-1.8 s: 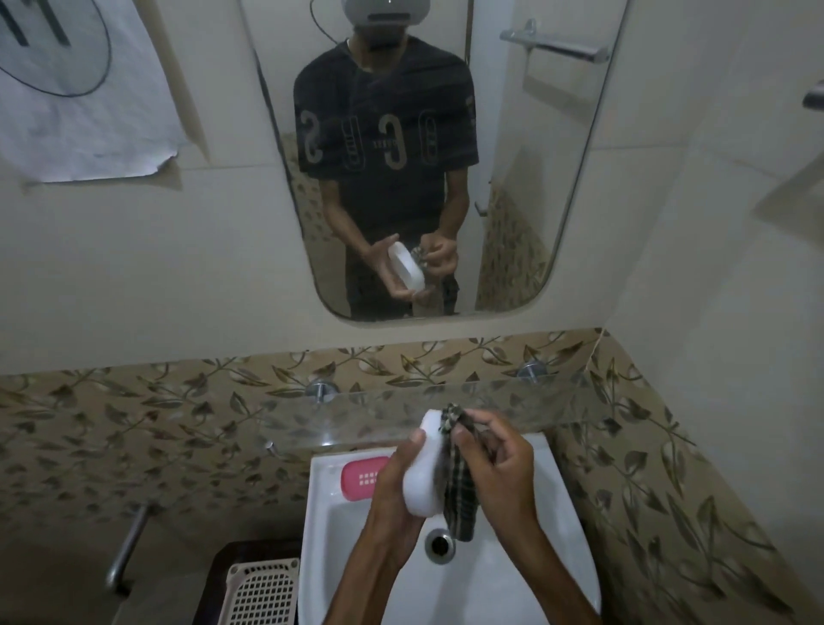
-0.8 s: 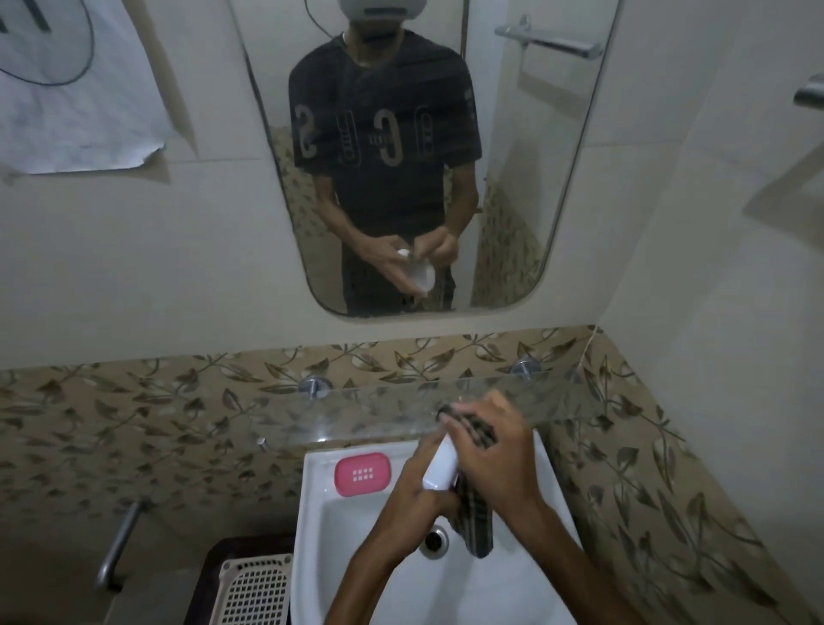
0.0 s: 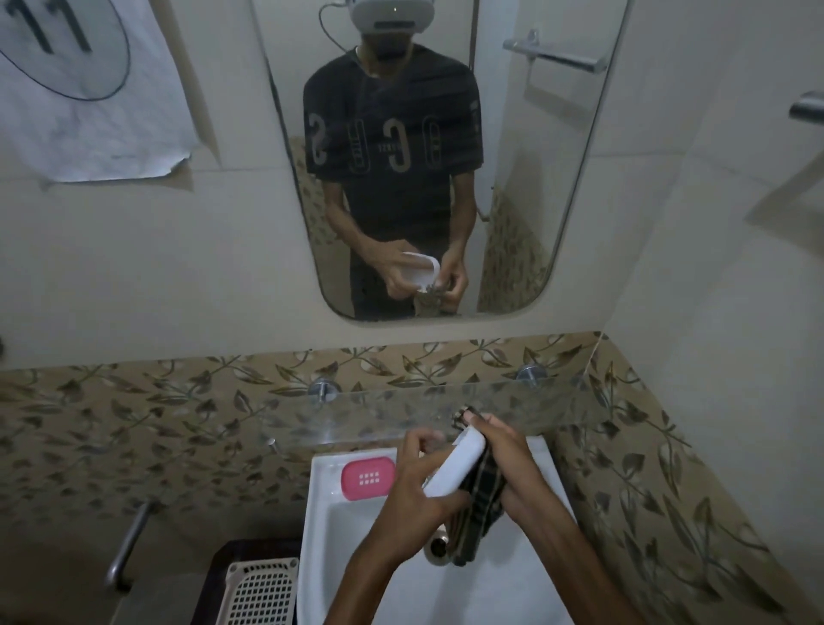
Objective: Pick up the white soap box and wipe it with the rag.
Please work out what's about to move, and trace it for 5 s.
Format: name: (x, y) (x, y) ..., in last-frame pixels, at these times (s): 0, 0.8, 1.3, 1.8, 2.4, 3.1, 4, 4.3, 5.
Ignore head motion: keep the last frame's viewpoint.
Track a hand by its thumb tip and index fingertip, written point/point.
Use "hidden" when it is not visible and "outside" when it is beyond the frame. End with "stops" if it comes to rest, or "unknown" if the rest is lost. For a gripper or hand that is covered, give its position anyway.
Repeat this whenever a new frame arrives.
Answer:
white soap box: (455, 464) (433, 467) (437, 467) (433, 457) (433, 501) (430, 463) (431, 464) (431, 463) (428, 439)
green checked rag: (478, 496) (463, 514) (459, 519) (470, 498) (451, 446) (467, 483) (470, 506) (460, 444) (427, 550)
left hand: (470, 492)/(476, 460) (444, 469)/(443, 466) (453, 485)/(454, 453) (445, 485)/(450, 447) (452, 471)/(465, 459) (444, 478)/(449, 452) (441, 484)/(441, 459) (452, 496)/(464, 456) (409, 430)/(445, 443)
right hand: (466, 415)/(460, 423) (455, 447)/(455, 453) (456, 431)/(451, 437) (453, 421)/(448, 422) (426, 443)/(426, 440) (448, 435)/(445, 440) (454, 431)/(443, 428) (448, 431)/(442, 422) (420, 475)/(411, 453)

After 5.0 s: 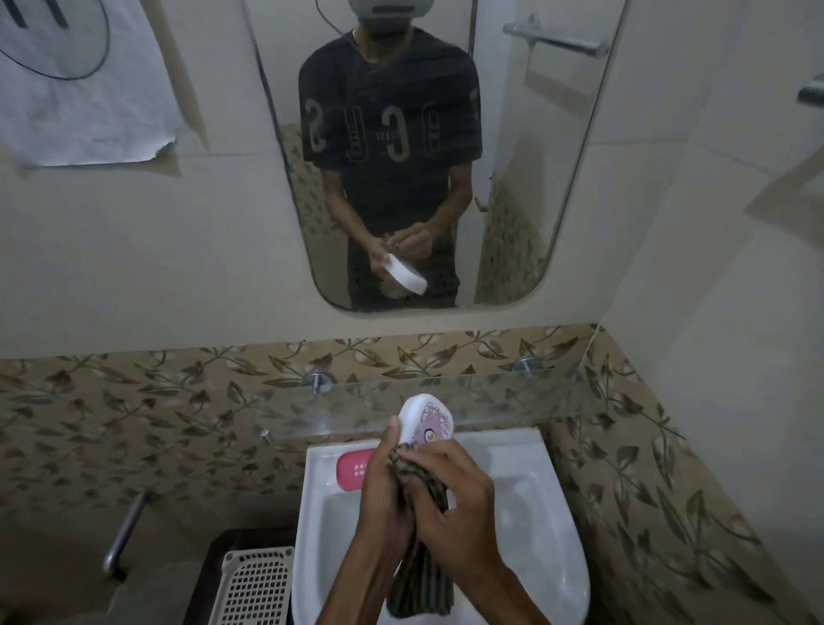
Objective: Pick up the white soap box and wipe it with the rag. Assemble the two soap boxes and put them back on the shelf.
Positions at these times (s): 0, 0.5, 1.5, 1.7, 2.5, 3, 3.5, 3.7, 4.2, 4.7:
white soap box: (422, 432) (421, 472) (400, 525) (419, 520) (367, 488) (312, 517) (307, 521) (315, 520) (346, 508) (358, 510)
pink soap box: (358, 469) (358, 469) (358, 469) (358, 469) (358, 469) (358, 469) (351, 466) (350, 488) (366, 503) (376, 504)
green checked rag: (421, 541) (462, 486) (484, 450) stops
left hand: (403, 422)/(440, 435) (411, 449)/(424, 448) (409, 531)/(409, 510) (421, 538)/(432, 512) (379, 501)/(349, 473) (334, 526)/(303, 510) (330, 537)/(300, 515) (319, 518)/(313, 505) (347, 495)/(349, 483) (358, 497)/(362, 480)
right hand: (414, 467)/(404, 445) (466, 447)/(463, 445) (512, 463)/(515, 468) (433, 487)/(435, 512) (384, 480)/(381, 495) (365, 486)/(356, 439) (354, 479)/(354, 444) (340, 490)/(342, 473) (356, 500)/(349, 487) (368, 515)/(366, 480)

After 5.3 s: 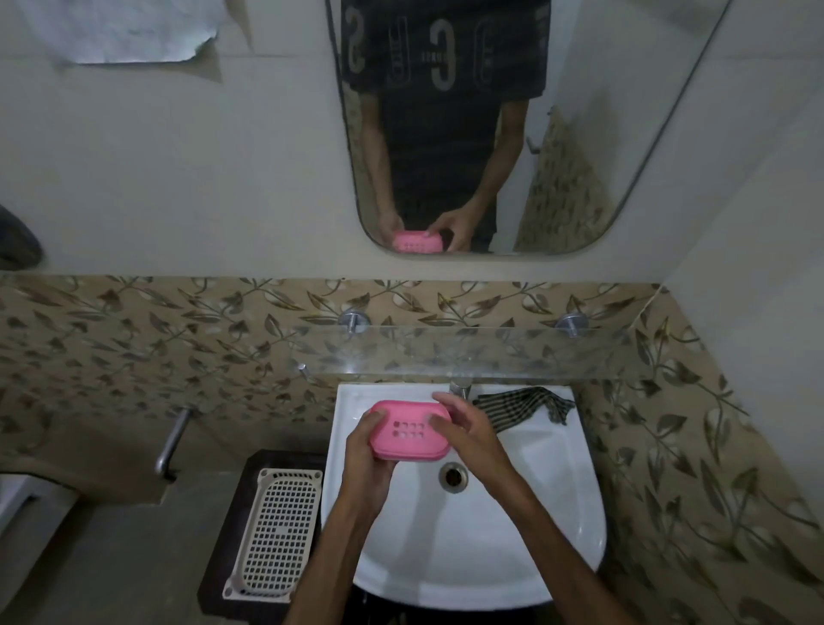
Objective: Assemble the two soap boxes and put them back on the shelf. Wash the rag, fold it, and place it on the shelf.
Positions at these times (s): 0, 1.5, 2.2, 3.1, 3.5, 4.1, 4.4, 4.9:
pink soap box: (409, 430) (447, 415) (464, 351) (464, 344) stops
green checked rag: (521, 405) (521, 405) (521, 405) (521, 405) (521, 405) (521, 405) (515, 403) (530, 426)
left hand: (389, 414)/(396, 406) (411, 383)/(423, 386) (427, 346)/(424, 328) (430, 348)/(434, 328) (427, 337)/(429, 327) (396, 403)/(402, 392) (398, 471)/(407, 458) (435, 476)/(444, 462)
right hand: (428, 419)/(430, 398) (482, 387)/(473, 381) (510, 336)/(507, 321) (497, 349)/(487, 339) (499, 346)/(499, 327) (546, 437)/(547, 413) (544, 412)/(530, 392) (532, 410)/(528, 409)

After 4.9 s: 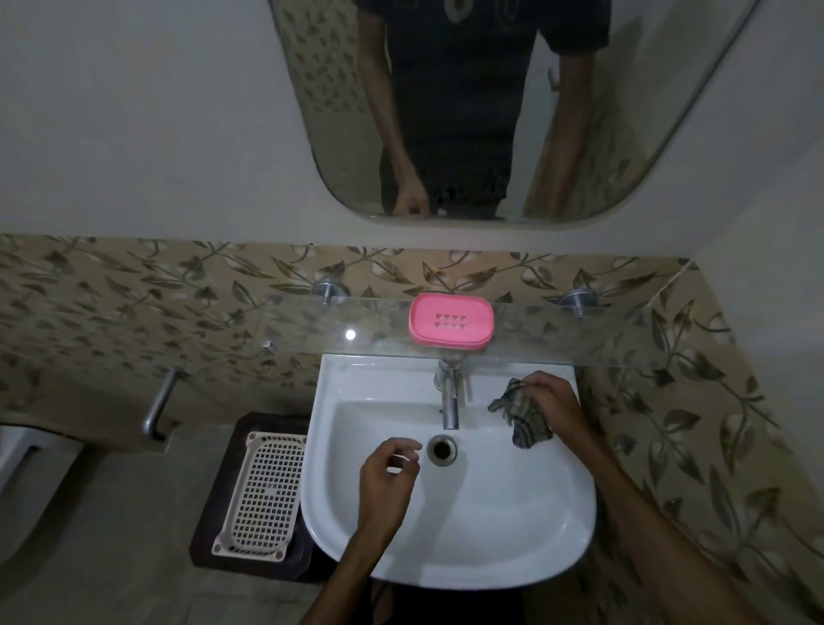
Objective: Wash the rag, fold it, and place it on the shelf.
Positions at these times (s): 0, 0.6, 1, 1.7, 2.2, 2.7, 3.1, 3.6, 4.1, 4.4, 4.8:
green checked rag: (521, 414) (421, 592) (414, 593) hidden hidden hidden outside (453, 582) outside hidden hidden
left hand: (413, 465)/(422, 451) (431, 437)/(444, 428) (401, 411)/(408, 420) (438, 432)/(462, 450) (418, 409)/(444, 429) (467, 403)/(454, 367) (470, 403)/(473, 390) (383, 383)/(390, 380) (413, 438)/(421, 429) (427, 474)/(421, 426) (468, 482)/(468, 442)
right hand: (526, 394)/(521, 393) (488, 427)/(487, 433) (489, 445)/(480, 444) (485, 458)/(463, 443) (543, 435)/(513, 436) (512, 475)/(513, 438) (494, 424)/(466, 392) (485, 464)/(474, 452) (495, 438)/(499, 407) (522, 446)/(531, 392) (527, 442)/(524, 408)

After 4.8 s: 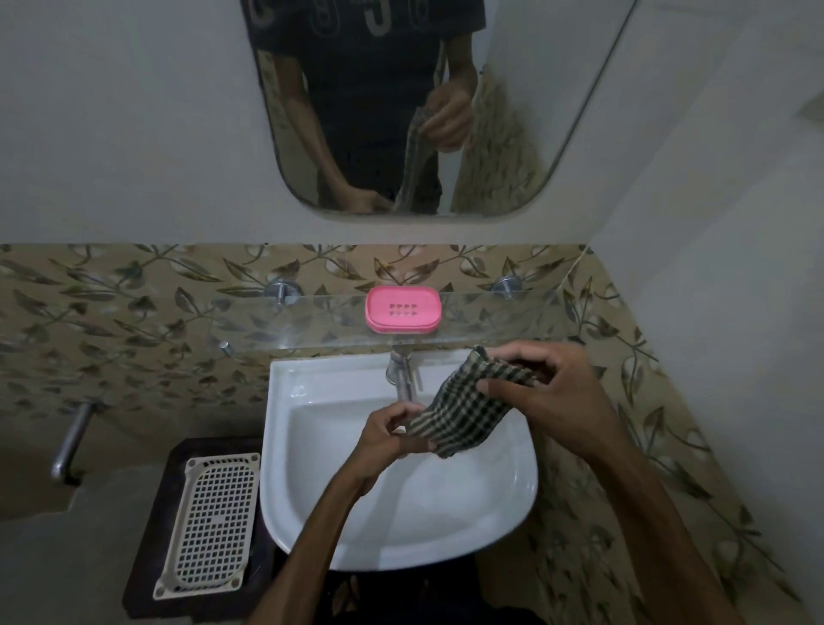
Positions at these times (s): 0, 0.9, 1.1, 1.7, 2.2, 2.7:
green checked rag: (463, 405) (462, 368) (474, 371) (449, 428) (328, 485) (192, 516)
left hand: (435, 446)/(431, 414) (453, 423)/(453, 397) (428, 397)/(438, 385) (382, 418)/(386, 424) (267, 514)/(267, 518) (173, 569)/(178, 573)
right hand: (487, 388)/(483, 359) (472, 333)/(476, 316) (508, 328)/(514, 313) (503, 400)/(508, 379) (382, 445)/(371, 424) (210, 453)/(202, 445)

